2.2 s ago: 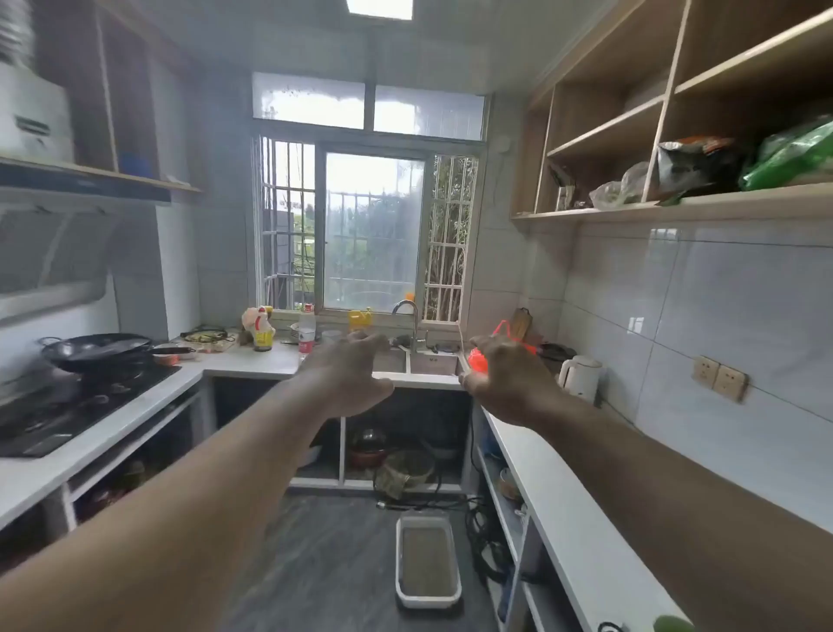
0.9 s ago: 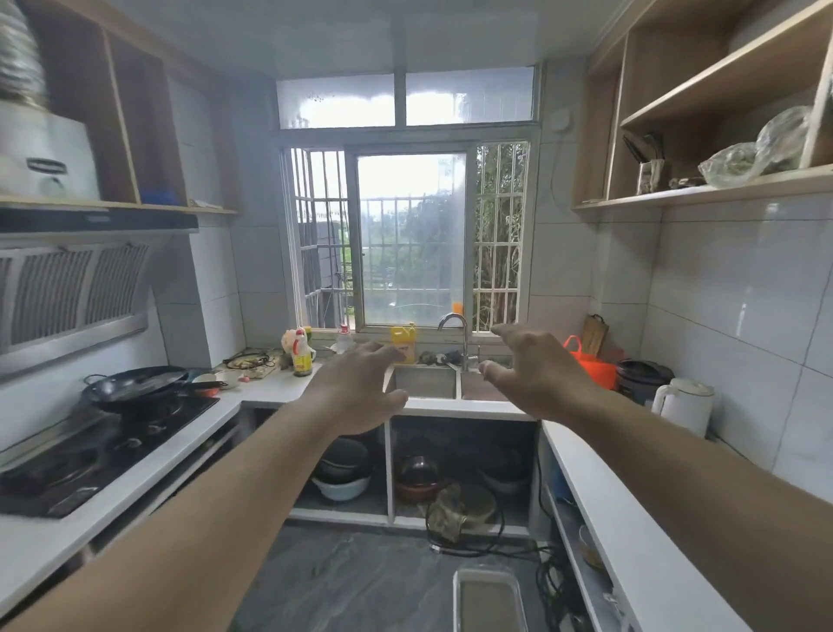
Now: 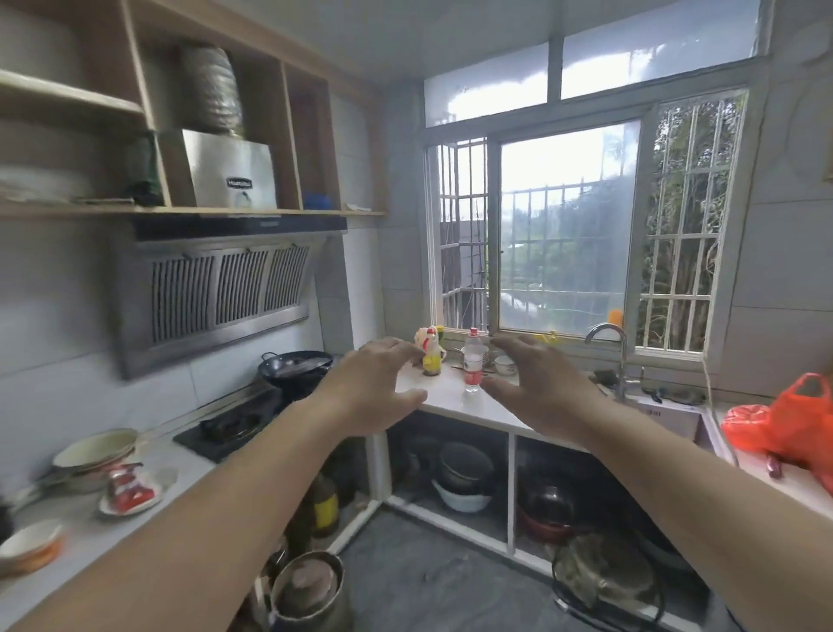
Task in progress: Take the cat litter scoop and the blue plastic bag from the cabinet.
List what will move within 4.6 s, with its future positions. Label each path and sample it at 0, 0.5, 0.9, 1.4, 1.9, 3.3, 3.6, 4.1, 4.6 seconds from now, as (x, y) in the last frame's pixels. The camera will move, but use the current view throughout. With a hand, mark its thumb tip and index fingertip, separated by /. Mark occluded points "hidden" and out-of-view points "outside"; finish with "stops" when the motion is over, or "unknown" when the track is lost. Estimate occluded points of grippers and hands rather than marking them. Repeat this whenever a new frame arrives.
left hand: (429, 390)/(428, 348) (322, 374)/(322, 344) (279, 337)/(278, 315) (329, 320)/(328, 306) (362, 292)/(360, 278) (360, 240)/(358, 229) (351, 218)/(350, 208) (335, 210)/(326, 198) (336, 212)/(327, 198)
right hand: (479, 374)/(488, 328) (356, 361)/(363, 329) (312, 320)/(321, 296) (355, 308)/(361, 293) (382, 287)/(385, 276) (369, 238)/(370, 229) (365, 227)/(365, 219) (365, 213)/(362, 209) (359, 213)/(356, 208)

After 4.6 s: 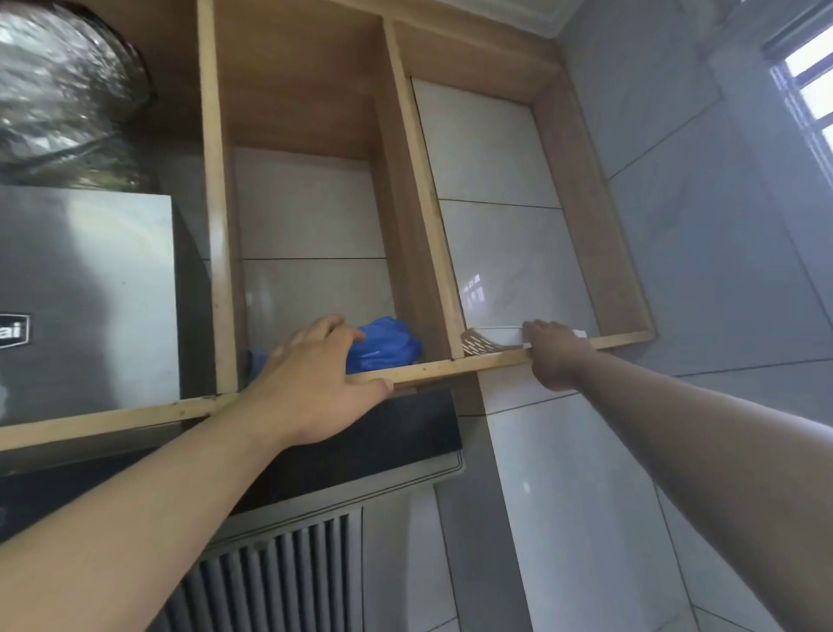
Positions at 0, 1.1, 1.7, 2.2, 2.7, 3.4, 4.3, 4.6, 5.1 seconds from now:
white slotted cat litter scoop: (508, 339) (523, 322) (404, 288) (204, 318) (16, 367) outside hidden hidden hidden
blue plastic bag: (377, 347) (377, 347) (377, 347) (377, 347) (321, 354) (335, 337) hidden hidden hidden
left hand: (396, 377)/(368, 324) (383, 363)/(372, 313) (504, 362)/(457, 323) (256, 375)/(258, 356) (50, 418)/(70, 406) outside/(27, 458) unknown
right hand: (543, 357)/(529, 341) (552, 335)/(561, 331) (399, 315)/(444, 314) (344, 320)/(347, 316) (316, 361)/(340, 353) (331, 290)/(323, 277) unknown

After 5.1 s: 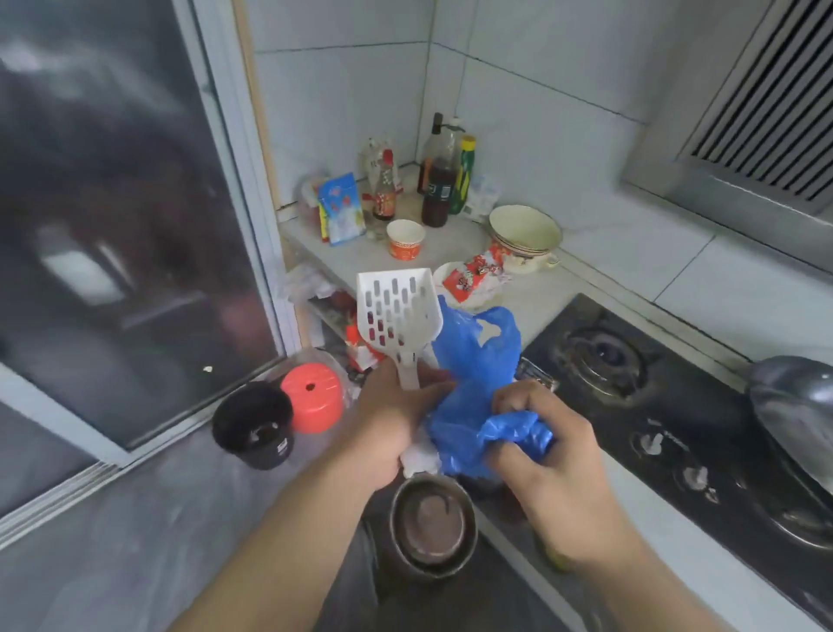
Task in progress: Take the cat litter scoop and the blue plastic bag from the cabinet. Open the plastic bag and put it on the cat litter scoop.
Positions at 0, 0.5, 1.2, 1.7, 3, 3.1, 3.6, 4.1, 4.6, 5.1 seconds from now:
white slotted cat litter scoop: (405, 351) (234, 454) outside outside hidden hidden outside outside outside outside
blue plastic bag: (476, 394) (342, 474) outside outside outside outside outside outside outside outside
left hand: (462, 391)/(447, 389) (309, 477)/(278, 471) outside outside outside outside outside outside outside outside
right hand: (491, 449)/(490, 431) (374, 461)/(372, 472) outside outside outside outside outside outside outside outside

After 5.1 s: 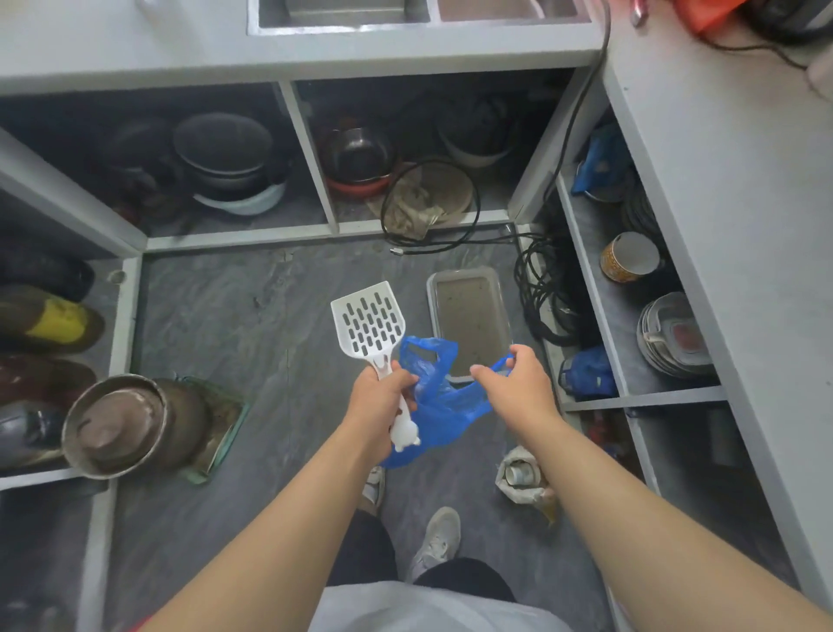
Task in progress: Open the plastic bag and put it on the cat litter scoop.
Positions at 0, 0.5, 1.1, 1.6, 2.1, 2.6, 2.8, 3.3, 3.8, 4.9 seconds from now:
white slotted cat litter scoop: (377, 354) (297, 347) (295, 339) (320, 348) (350, 341) (369, 353) (368, 359) (367, 361) (368, 363) (383, 353)
blue plastic bag: (436, 401) (358, 397) (347, 380) (370, 374) (369, 372) (381, 401) (386, 404) (384, 409) (385, 412) (398, 408)
left hand: (412, 384)/(401, 374) (334, 371)/(328, 354) (322, 345)/(329, 337) (341, 365)/(325, 359) (357, 357)/(351, 349) (376, 370)/(372, 367) (378, 375)/(371, 371) (376, 381)/(372, 373) (376, 381)/(372, 374) (394, 370)/(387, 367)
right hand: (474, 364)/(510, 345) (441, 407)/(448, 398) (384, 400)/(375, 396) (400, 385)/(397, 385) (395, 367)/(390, 370) (391, 383)/(391, 373) (404, 384)/(400, 381) (403, 381)/(405, 376) (418, 361)/(417, 366) (405, 380)/(410, 371)

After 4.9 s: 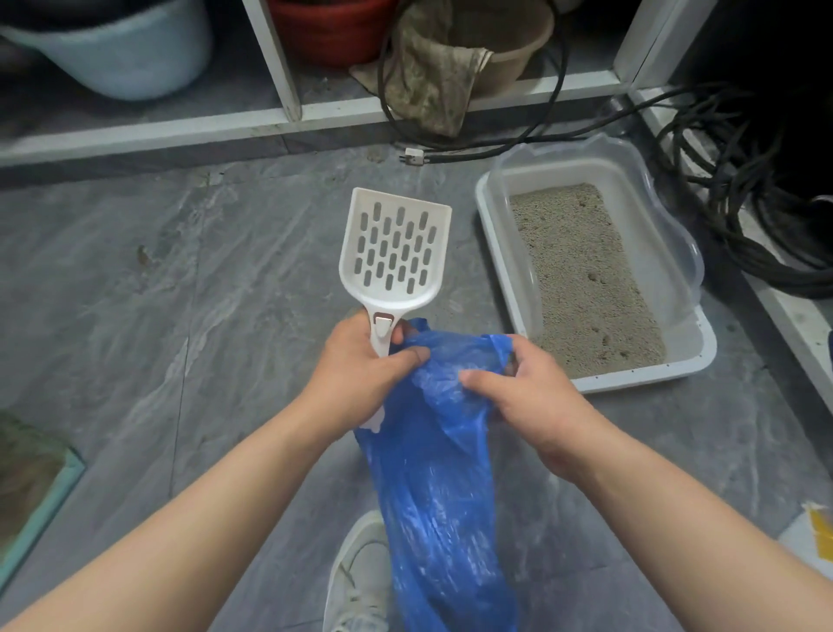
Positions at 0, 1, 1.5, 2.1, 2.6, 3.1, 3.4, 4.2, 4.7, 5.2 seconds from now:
white slotted cat litter scoop: (385, 300) (378, 318) (379, 300) (386, 299) (408, 310) (330, 342) (308, 326) (323, 295) (359, 327) (321, 320)
blue plastic bag: (440, 469) (477, 473) (447, 470) (419, 470) (419, 490) (394, 419) (393, 425) (430, 374) (466, 373) (450, 359)
left hand: (420, 351)/(398, 344) (399, 383)/(415, 345) (410, 351)/(393, 345) (403, 349)/(400, 341) (426, 357)/(409, 356) (362, 393)/(336, 383) (348, 373)/(322, 364) (373, 331)/(343, 341) (425, 363)/(384, 366) (369, 346)/(350, 348)
right hand: (457, 378)/(468, 352) (505, 354)/(513, 343) (477, 393)/(497, 404) (475, 393)/(466, 387) (490, 376)/(468, 383) (490, 370)/(471, 364) (443, 345)/(468, 303) (449, 383)/(461, 384) (397, 429)/(407, 400) (411, 455)/(432, 429)

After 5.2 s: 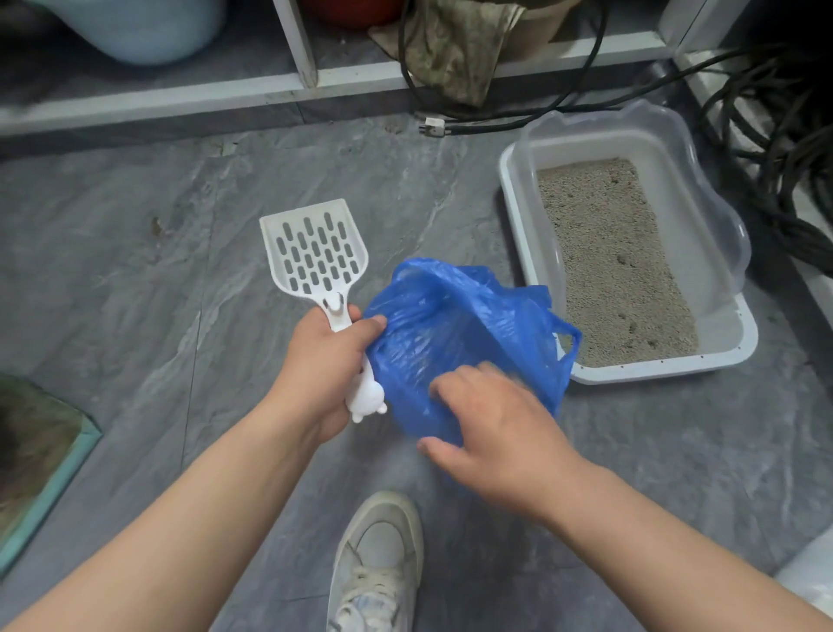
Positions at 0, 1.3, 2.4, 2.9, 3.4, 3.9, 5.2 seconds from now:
white slotted cat litter scoop: (331, 296) (343, 308) (362, 320) (385, 328) (369, 317) (390, 315) (536, 299)
blue plastic bag: (466, 341) (456, 396) (429, 441) (442, 453) (429, 412) (441, 403) (440, 413)
left hand: (381, 324)/(360, 326) (391, 366)/(360, 335) (376, 375)/(367, 358) (421, 396)/(399, 355) (379, 353)/(375, 352) (406, 351)/(409, 333) (394, 344)/(398, 340)
right hand: (422, 441)/(445, 414) (517, 338)/(516, 357) (490, 365)/(480, 366) (457, 369)/(461, 389) (442, 347)/(458, 316) (458, 346)/(460, 320) (536, 263)/(524, 268)

